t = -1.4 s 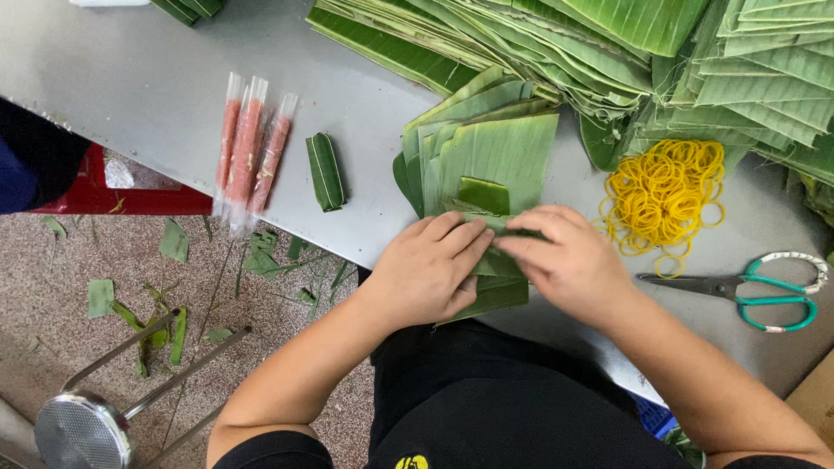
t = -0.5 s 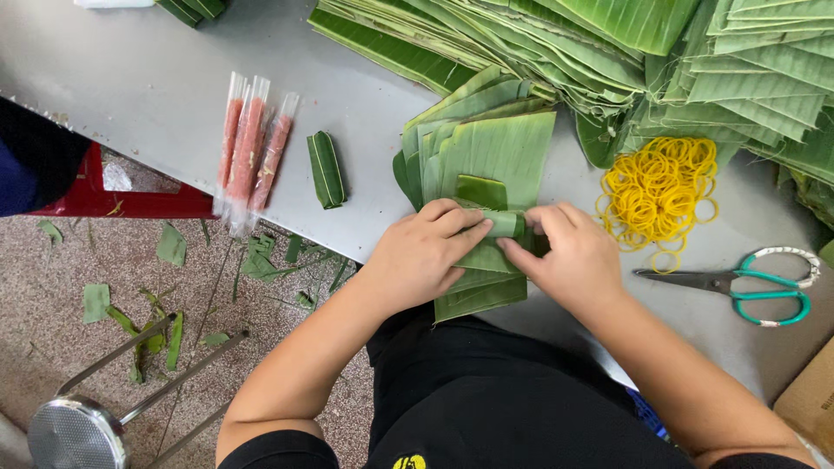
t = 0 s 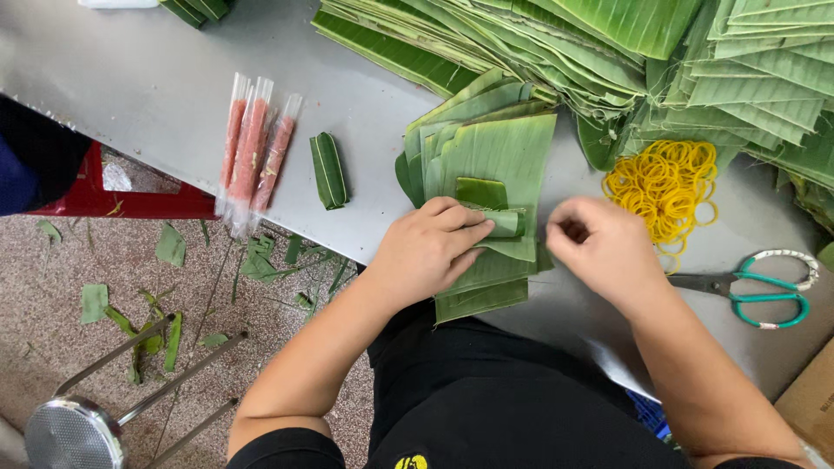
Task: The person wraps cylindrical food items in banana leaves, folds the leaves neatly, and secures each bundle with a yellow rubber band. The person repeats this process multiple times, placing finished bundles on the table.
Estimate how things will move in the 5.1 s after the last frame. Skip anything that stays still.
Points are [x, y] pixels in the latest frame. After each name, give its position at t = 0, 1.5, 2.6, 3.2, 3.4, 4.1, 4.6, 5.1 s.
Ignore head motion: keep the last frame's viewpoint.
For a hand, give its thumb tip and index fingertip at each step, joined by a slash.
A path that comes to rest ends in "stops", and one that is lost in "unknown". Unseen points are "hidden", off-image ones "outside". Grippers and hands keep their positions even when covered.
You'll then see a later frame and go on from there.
banana leaf bundle: [493, 224] [501, 249] [493, 240] [495, 234] [490, 216] [483, 175] [485, 239] [471, 252]
left hand: [477, 254]/[490, 225] [486, 237]/[488, 228] [479, 228]/[475, 218] [483, 257]/[488, 236] [483, 228]/[480, 207] [479, 201]/[474, 156] [494, 261]/[490, 214] [485, 276]/[476, 209]
right hand: [551, 229]/[555, 223] [540, 239]/[550, 228] [481, 232]/[482, 203] [502, 250]/[501, 223] [501, 232]/[502, 209] [497, 200]/[492, 164] [519, 226]/[497, 179] [488, 314]/[468, 260]

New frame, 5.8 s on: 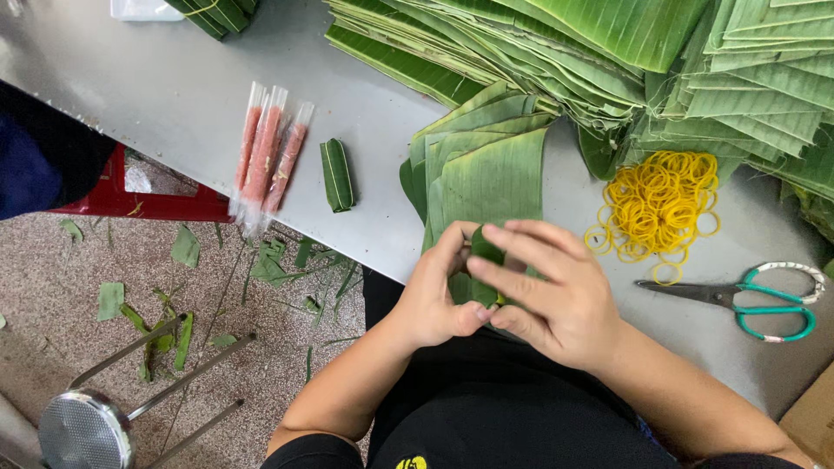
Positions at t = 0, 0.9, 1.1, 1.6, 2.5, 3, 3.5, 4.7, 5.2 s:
banana leaf bundle: [482, 267] [513, 270] [535, 293] [542, 286] [479, 273] [458, 240] [422, 266] [397, 259] [332, 185]
large glossy banana leaf: [625, 26] [625, 26] [625, 26] [625, 26] [625, 26] [625, 26] [625, 26] [625, 26] outside
yellow rubber band: hidden hidden hidden hidden [504, 247] [468, 272] [477, 284] [420, 257] [356, 183]
left hand: [488, 311]/[492, 240] [492, 334]/[485, 222] [503, 328]/[528, 253] [518, 323]/[518, 259] [453, 326]/[483, 225] [461, 289]/[449, 199] [474, 292]/[408, 212] [420, 303]/[417, 202] [352, 221]/[358, 170]
right hand: [490, 318]/[478, 264] [524, 278]/[522, 229] [526, 273]/[507, 264] [524, 267]/[504, 255] [520, 257]/[514, 258] [489, 300]/[494, 294] [601, 266]/[524, 296] [523, 192]/[518, 179] [565, 14]/outside

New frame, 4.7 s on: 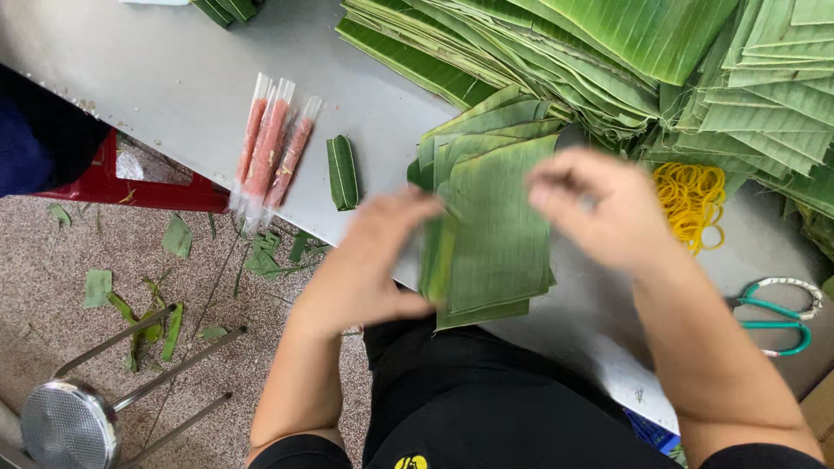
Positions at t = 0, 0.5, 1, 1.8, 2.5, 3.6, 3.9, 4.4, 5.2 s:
banana leaf bundle: [438, 259] [373, 184] stops
large glossy banana leaf: [639, 31] [632, 11] [643, 10] [533, 123] [459, 215] [489, 221] [499, 202] [496, 220] [594, 146]
yellow rubber band: [438, 259] [376, 181] [381, 186] stops
left hand: [434, 305]/[438, 204] [369, 219]/[380, 169] [454, 226]/[468, 203] [416, 156]/[439, 144] [426, 249]/[411, 221] [474, 247]/[480, 238] [437, 209]/[441, 195] [502, 269]/[512, 258] [357, 282]/[315, 243]
right hand: [543, 200]/[538, 187] [596, 26]/[605, 1] [586, 34]/[613, 24] [571, 213]/[573, 209] [602, 180]/[628, 191] [517, 260]/[499, 232] [565, 257]/[573, 294] [520, 238]/[536, 191] [617, 154]/[581, 145]

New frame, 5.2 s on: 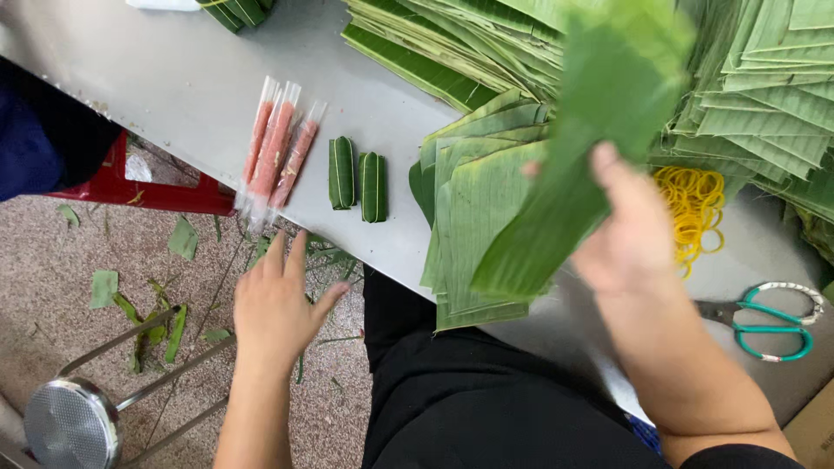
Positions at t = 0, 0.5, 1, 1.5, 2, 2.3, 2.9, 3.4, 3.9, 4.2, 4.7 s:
large glossy banana leaf: [586, 150] [500, 285] [483, 301] [483, 254] [495, 217] [498, 224] [498, 224] [498, 224] [504, 228] [503, 220] [500, 206]
pink meat stick in plastic: [296, 163] [296, 163] [296, 163] [296, 163] [310, 161] [456, 254] [496, 264] [501, 259] hidden hidden hidden
left hand: [353, 283]/[312, 245] [485, 264]/[507, 257] [504, 283]/[505, 277] [465, 271]/[462, 246] [311, 176]/[291, 151] [437, 259]/[440, 236] [447, 256]/[465, 257] [468, 264]/[460, 269] [499, 271]/[495, 256] [496, 271]/[499, 241] [496, 275]/[505, 262]
right hand: [609, 157]/[574, 149] [539, 260]/[525, 239] [490, 299]/[495, 274] [514, 266]/[505, 244] [480, 290]/[467, 262] [495, 270]/[482, 240] [546, 267]/[537, 287] [522, 264]/[549, 277] [514, 273]/[509, 250] [517, 264]/[516, 239] [533, 242]/[516, 212]

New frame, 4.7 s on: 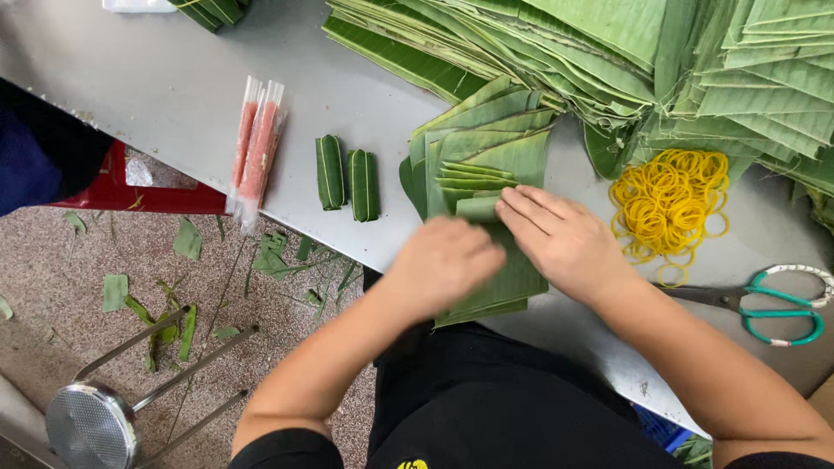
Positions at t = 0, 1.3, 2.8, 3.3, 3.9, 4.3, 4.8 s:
banana leaf wrapper: [506, 228] [508, 234] [483, 242] [488, 289] [508, 325] [509, 325] [530, 288]
left hand: [485, 270]/[493, 256] [487, 245]/[487, 220] [472, 249]/[484, 203] [487, 288]/[490, 221] [495, 318]/[510, 249] [475, 308]/[532, 290] [504, 326]/[525, 234]
right hand: [521, 234]/[501, 204] [503, 246]/[502, 219] [500, 249]/[489, 189] [498, 320]/[504, 255] [499, 336]/[488, 279] [492, 319]/[492, 293] [533, 262]/[521, 244]

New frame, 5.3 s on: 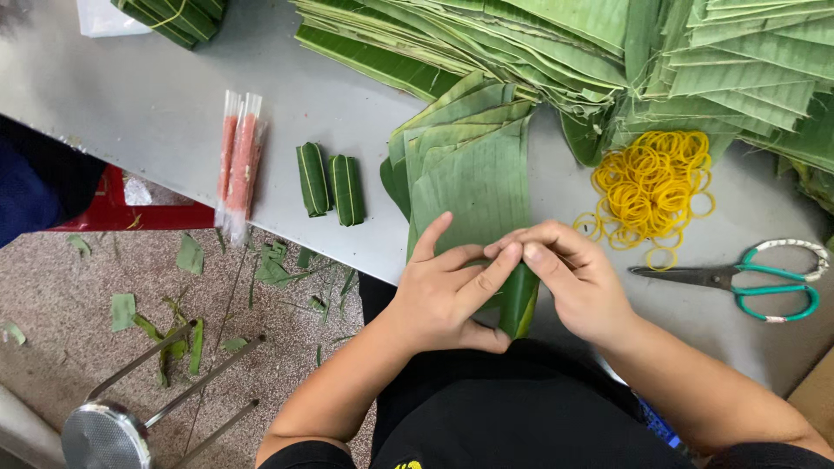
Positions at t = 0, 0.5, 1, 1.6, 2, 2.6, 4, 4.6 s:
banana leaf wrapper: [519, 297] [498, 275] [478, 274] [466, 287] [421, 239] [381, 246] [320, 188] [303, 180]
yellow rubber band: hidden [581, 228] [661, 168] [469, 248] [425, 257] [432, 264] [322, 188] [304, 170]
large pale banana leaf: [573, 18] [573, 18] [573, 18] [573, 18] [573, 18] [573, 18] outside hidden
left hand: [501, 331]/[515, 245] [512, 317]/[477, 235] [485, 324]/[458, 221] [473, 326]/[438, 240] [436, 288]/[400, 195] [420, 271]/[336, 185] [347, 228]/[294, 162] [357, 198]/[321, 155]
right hand: [532, 248]/[511, 250] [581, 223]/[579, 201] [664, 175]/[674, 175] [497, 250]/[491, 254] [455, 301]/[454, 292] [544, 240]/[469, 255] [469, 9]/outside unknown

